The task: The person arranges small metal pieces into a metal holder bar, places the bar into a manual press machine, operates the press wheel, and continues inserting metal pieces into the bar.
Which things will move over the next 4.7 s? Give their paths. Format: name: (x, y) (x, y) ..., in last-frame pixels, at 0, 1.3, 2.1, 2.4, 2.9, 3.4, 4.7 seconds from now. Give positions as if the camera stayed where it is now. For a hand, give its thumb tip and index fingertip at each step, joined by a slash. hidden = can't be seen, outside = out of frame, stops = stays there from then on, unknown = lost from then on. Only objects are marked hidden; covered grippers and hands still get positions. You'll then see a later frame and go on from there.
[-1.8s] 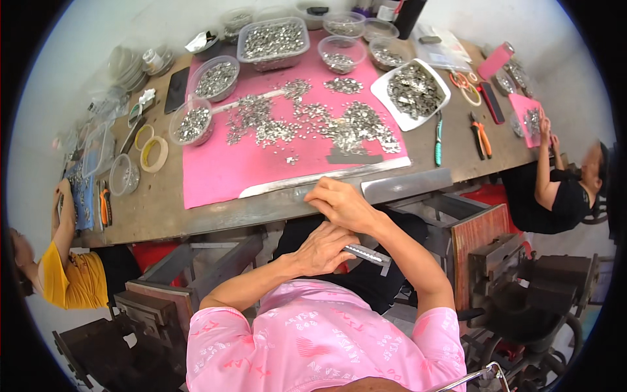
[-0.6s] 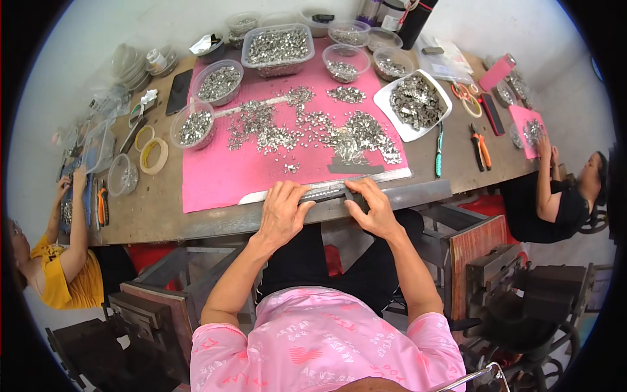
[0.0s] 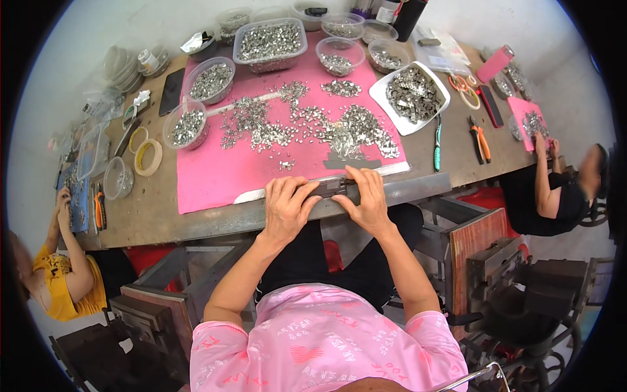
long metal holder bar: (327, 187) (291, 192) (295, 191) (295, 191) (295, 191) (295, 191) (318, 189)
left hand: (314, 197)/(315, 183) (293, 205)/(279, 185) (300, 202)/(287, 176) (361, 166)/(361, 139) (360, 152)/(361, 145) (369, 148)/(365, 145) (326, 188)/(324, 181)
right hand: (336, 197)/(348, 166) (339, 186)/(335, 179) (383, 159)/(382, 144) (376, 170)/(374, 154) (384, 158)/(383, 153) (383, 158)/(381, 154) (363, 177)/(360, 171)

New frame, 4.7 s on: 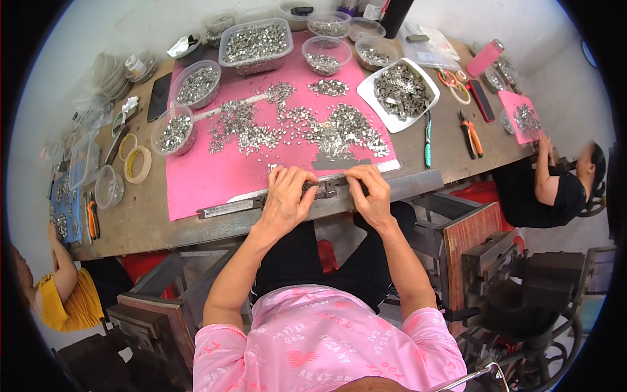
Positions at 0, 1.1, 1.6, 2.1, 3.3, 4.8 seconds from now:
long metal holder bar: (306, 191) (305, 193) (305, 193) (259, 203) (299, 190) (280, 199)
left hand: (315, 190)/(312, 183) (352, 142)/(354, 138) (309, 166)/(310, 165) (306, 188)/(305, 182) (304, 193)/(299, 182) (276, 197)/(273, 192)
right hand: (352, 177)/(349, 171) (361, 150)/(365, 147) (356, 159)/(359, 157) (318, 188)/(318, 185) (327, 185)/(322, 176) (287, 196)/(289, 192)

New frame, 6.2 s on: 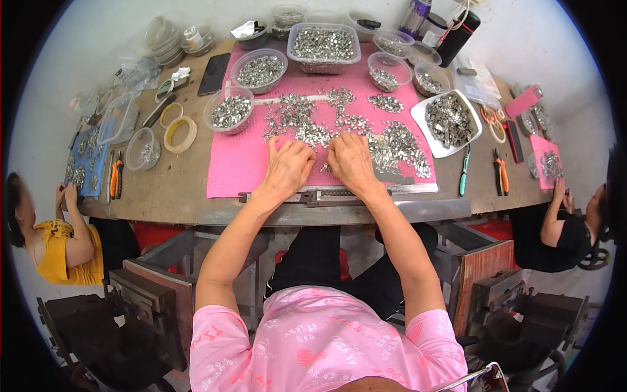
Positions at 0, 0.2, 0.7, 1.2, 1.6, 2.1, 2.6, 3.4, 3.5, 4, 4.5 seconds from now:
long metal holder bar: (315, 197) (315, 197) (330, 198) (316, 197) stops
left hand: (312, 160)/(311, 159) (313, 168)/(312, 165) (326, 196)/(328, 191) (314, 153)/(317, 148) (315, 154)/(312, 150) (312, 155)/(311, 153) (315, 153)/(312, 151) (310, 156)/(308, 153) stops
right hand: (330, 151)/(334, 149) (344, 170)/(346, 169) (340, 197)/(340, 192) (337, 147)/(335, 143) (334, 142)/(335, 141) (353, 176)/(355, 175) (345, 194)/(346, 191) (328, 148)/(329, 146) (334, 148)/(333, 145) (330, 149)/(328, 146) (327, 150)/(328, 147)

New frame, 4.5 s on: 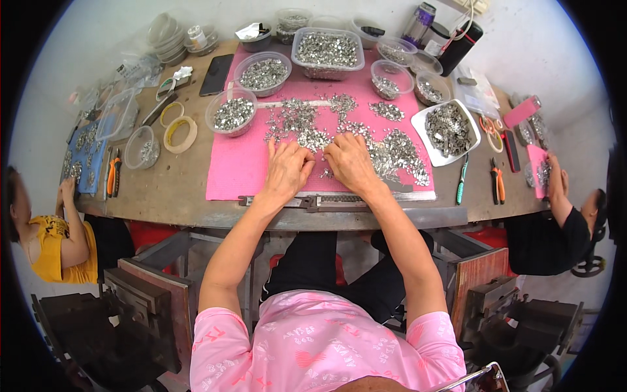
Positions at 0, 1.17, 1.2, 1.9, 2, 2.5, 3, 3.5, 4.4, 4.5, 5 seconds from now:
long metal holder bar: (315, 202) (339, 205) (339, 205) (344, 205) (341, 205) (316, 203) stops
left hand: (312, 162)/(308, 159) (336, 202)/(337, 197) (336, 202)/(337, 197) (339, 201)/(339, 197) (338, 201)/(339, 193) (311, 171)/(301, 143) (293, 170)/(296, 161) (302, 164)/(304, 160) (306, 159)/(303, 153) (306, 160)/(303, 154) (331, 195)/(332, 192)
right hand: (327, 156)/(328, 153) (352, 203)/(352, 198) (352, 203)/(352, 198) (358, 201)/(356, 194) (358, 200)/(355, 193) (347, 201)/(352, 191) (320, 165)/(313, 151) (313, 162)/(314, 158) (359, 174)/(361, 173) (370, 175)/(370, 175) (367, 193)/(368, 191)

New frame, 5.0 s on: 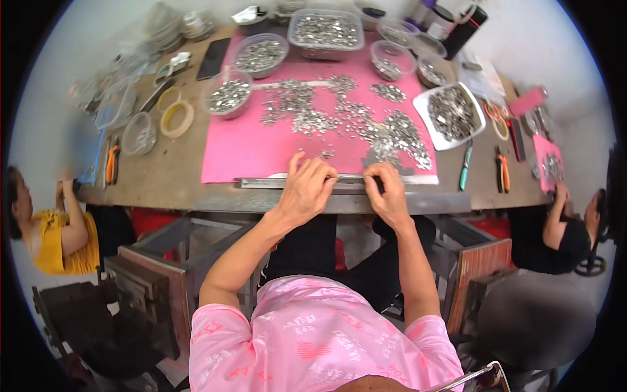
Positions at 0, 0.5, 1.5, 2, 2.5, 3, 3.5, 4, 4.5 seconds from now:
long metal holder bar: (339, 184) (349, 191) (328, 195) (321, 194) (314, 187) (314, 187) (334, 187) (345, 188) (349, 186)
left hand: (331, 179)/(332, 176) (344, 186)/(344, 181) (311, 203)/(300, 193) (312, 200)/(301, 190) (320, 145)/(320, 141) (323, 147)/(323, 144) (335, 170)/(334, 165) (342, 186)/(342, 179) (354, 185)/(347, 175)
right hand: (368, 177)/(369, 175) (357, 188)/(359, 184) (371, 204)/(380, 192) (373, 202)/(381, 188) (361, 150)/(360, 144) (347, 138)/(349, 136) (356, 184)/(358, 182) (357, 184)/(359, 181) (362, 150)/(364, 146)

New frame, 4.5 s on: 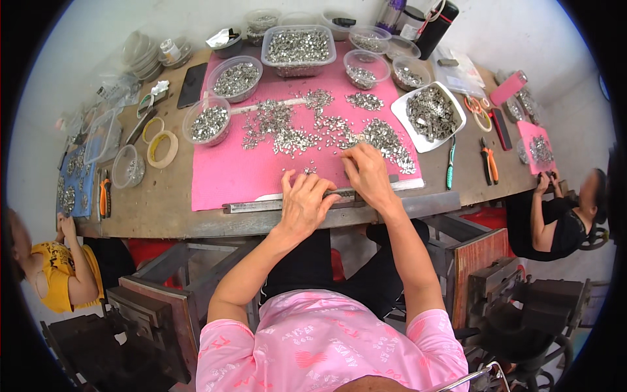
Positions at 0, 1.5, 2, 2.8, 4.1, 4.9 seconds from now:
long metal holder bar: (333, 198) (320, 200) (320, 200) (320, 200) (338, 198) (309, 199)
left hand: (338, 196)/(331, 187) (331, 164)/(328, 138) (321, 187)/(330, 169) (330, 168)/(327, 164) (336, 192)/(337, 187) (328, 153)/(327, 149)
right hand: (342, 160)/(343, 156) (343, 164)/(338, 146) (356, 189)/(345, 176) (343, 194)/(347, 190) (353, 191)/(352, 188) (342, 171)/(345, 170)

